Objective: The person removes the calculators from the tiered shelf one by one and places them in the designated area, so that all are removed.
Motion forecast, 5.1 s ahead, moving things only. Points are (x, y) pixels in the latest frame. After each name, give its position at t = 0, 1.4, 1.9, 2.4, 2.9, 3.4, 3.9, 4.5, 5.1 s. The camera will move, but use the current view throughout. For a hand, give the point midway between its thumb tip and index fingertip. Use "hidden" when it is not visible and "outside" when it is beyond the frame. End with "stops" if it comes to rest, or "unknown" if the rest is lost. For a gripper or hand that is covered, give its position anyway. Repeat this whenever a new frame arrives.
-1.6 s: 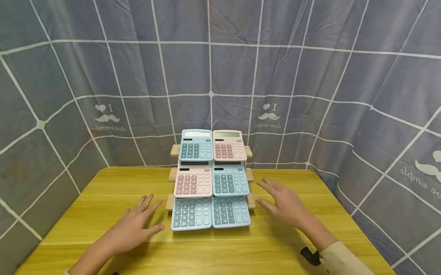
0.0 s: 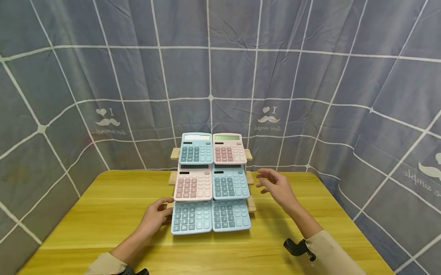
right hand: (256, 175) (243, 157) stops

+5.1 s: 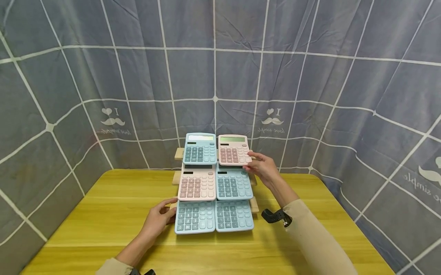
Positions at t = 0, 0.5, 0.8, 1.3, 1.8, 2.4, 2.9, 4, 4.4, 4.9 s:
pink calculator: (234, 150) (240, 148) (245, 149) (255, 149) (265, 150) (279, 156) (285, 162) (294, 177) (295, 182) (295, 183)
right hand: (246, 158) (252, 157) (257, 157) (268, 157) (279, 160) (293, 165) (300, 171) (307, 187) (309, 191) (311, 193)

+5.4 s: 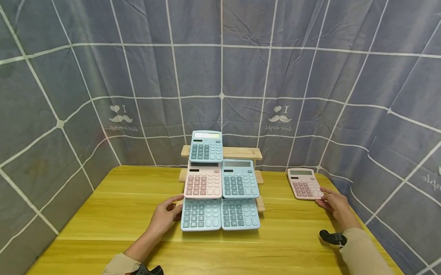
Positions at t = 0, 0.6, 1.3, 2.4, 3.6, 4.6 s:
right hand: (322, 194) (321, 195) (319, 193) (316, 190) (317, 187) (299, 171)

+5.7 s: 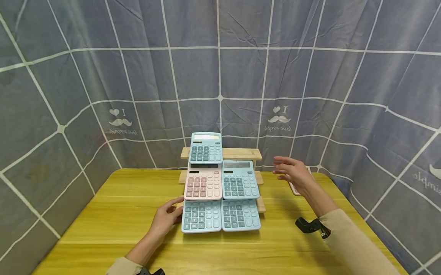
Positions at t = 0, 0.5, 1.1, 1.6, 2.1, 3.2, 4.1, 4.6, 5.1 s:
right hand: (273, 162) (261, 158) (244, 154) (230, 155) (222, 157) (218, 156) (218, 158) stops

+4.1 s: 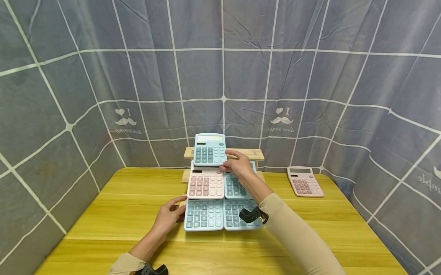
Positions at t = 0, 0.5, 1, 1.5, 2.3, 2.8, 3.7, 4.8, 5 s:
light blue calculator: (210, 149) (210, 149) (210, 151) (213, 149) (227, 147) (238, 145) (257, 145) (285, 150) (287, 152)
right hand: (221, 158) (221, 159) (221, 160) (224, 158) (239, 156) (250, 154) (271, 154) (299, 161) (301, 163)

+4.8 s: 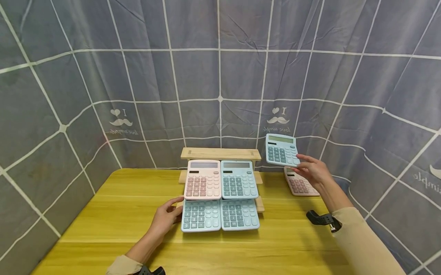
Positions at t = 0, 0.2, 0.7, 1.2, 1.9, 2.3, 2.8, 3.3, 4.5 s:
light blue calculator: (282, 150) (283, 152) (283, 161) (280, 170) (274, 177) stops
right hand: (295, 160) (297, 162) (296, 170) (292, 180) (286, 186) stops

